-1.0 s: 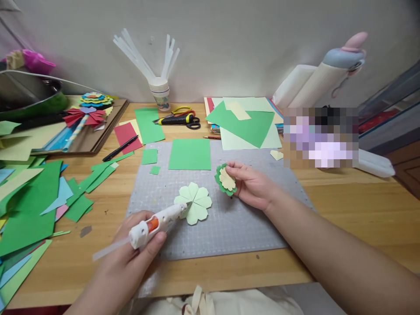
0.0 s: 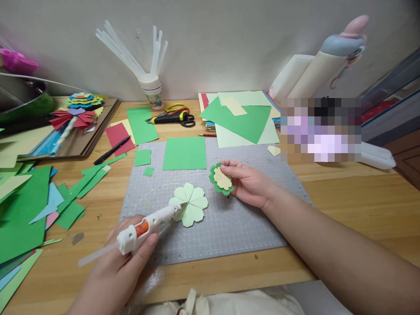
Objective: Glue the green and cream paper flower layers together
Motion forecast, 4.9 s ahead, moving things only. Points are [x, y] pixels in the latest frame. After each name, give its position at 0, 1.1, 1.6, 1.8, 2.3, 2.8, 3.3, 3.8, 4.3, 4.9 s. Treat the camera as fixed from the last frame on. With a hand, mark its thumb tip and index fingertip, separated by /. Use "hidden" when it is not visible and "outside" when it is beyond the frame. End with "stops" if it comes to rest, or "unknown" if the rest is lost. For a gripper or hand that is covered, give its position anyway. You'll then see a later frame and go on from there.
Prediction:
white hot glue gun: [148, 227] [149, 216] [151, 186] [140, 179] [92, 180] [93, 190] stops
green and cream paper flower: [221, 179] [221, 179] [221, 180] [222, 180] [219, 184] [199, 204] [184, 208] [185, 215] [183, 202] [183, 202]
left hand: [155, 233]/[154, 241] [159, 226]/[152, 238] [164, 181]/[138, 214] [153, 177]/[135, 208] [105, 184]/[84, 193] [176, 214]/[170, 205] [179, 205]/[174, 217] [181, 214]/[174, 224] [161, 190]/[161, 190] [164, 194]/[166, 194]
right hand: [219, 168]/[221, 166] [217, 169]/[221, 166] [219, 170]/[221, 167] [219, 170]/[222, 168] [216, 171]/[213, 167] [201, 197]/[199, 182] [191, 242]/[179, 190] [193, 232]/[174, 196] [191, 219]/[171, 190] [191, 222]/[173, 186]

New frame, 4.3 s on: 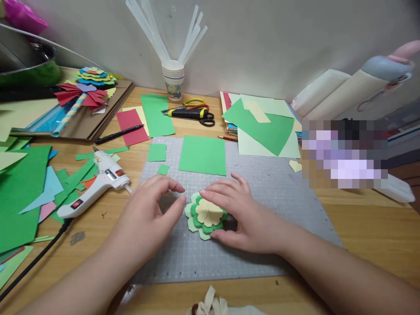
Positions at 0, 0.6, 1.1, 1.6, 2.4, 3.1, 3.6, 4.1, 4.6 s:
left hand: [185, 195]/[182, 195] [187, 199]/[186, 199] [199, 224]/[209, 212] [205, 223]/[206, 205] [188, 211]/[210, 212] [204, 218]/[208, 195] stops
right hand: [214, 232]/[198, 197] [212, 234]/[199, 192] [227, 204]/[220, 192] [233, 197]/[220, 197] [232, 199]/[220, 197] [221, 230]/[213, 195] stops

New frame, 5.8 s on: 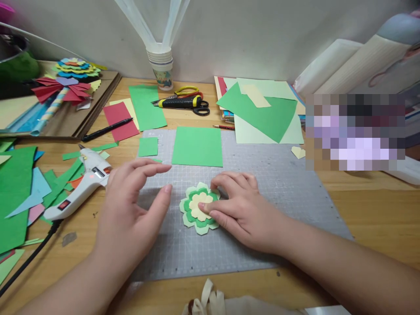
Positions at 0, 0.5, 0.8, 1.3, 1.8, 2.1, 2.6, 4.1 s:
green and cream paper flower: [201, 207] [201, 209] [201, 210] [202, 208] [210, 224] [206, 224] [201, 220] [203, 225]
large pale green paper flower: [200, 209] [200, 209] [200, 209] [201, 208] [206, 223] [203, 220] [197, 215] [204, 218]
left hand: [167, 183]/[171, 169] [177, 190]/[181, 183] [185, 200]/[190, 193] [198, 213]/[185, 192] [199, 220]/[197, 187] [211, 219]/[206, 225] [210, 222]/[205, 217] [199, 209]/[196, 202]
right hand: [211, 212]/[201, 214] [209, 209]/[205, 214] [213, 220]/[201, 214] [213, 220]/[208, 168] [222, 213]/[212, 168] [223, 214]/[213, 186] [220, 220]/[218, 238] [219, 210]/[209, 229]

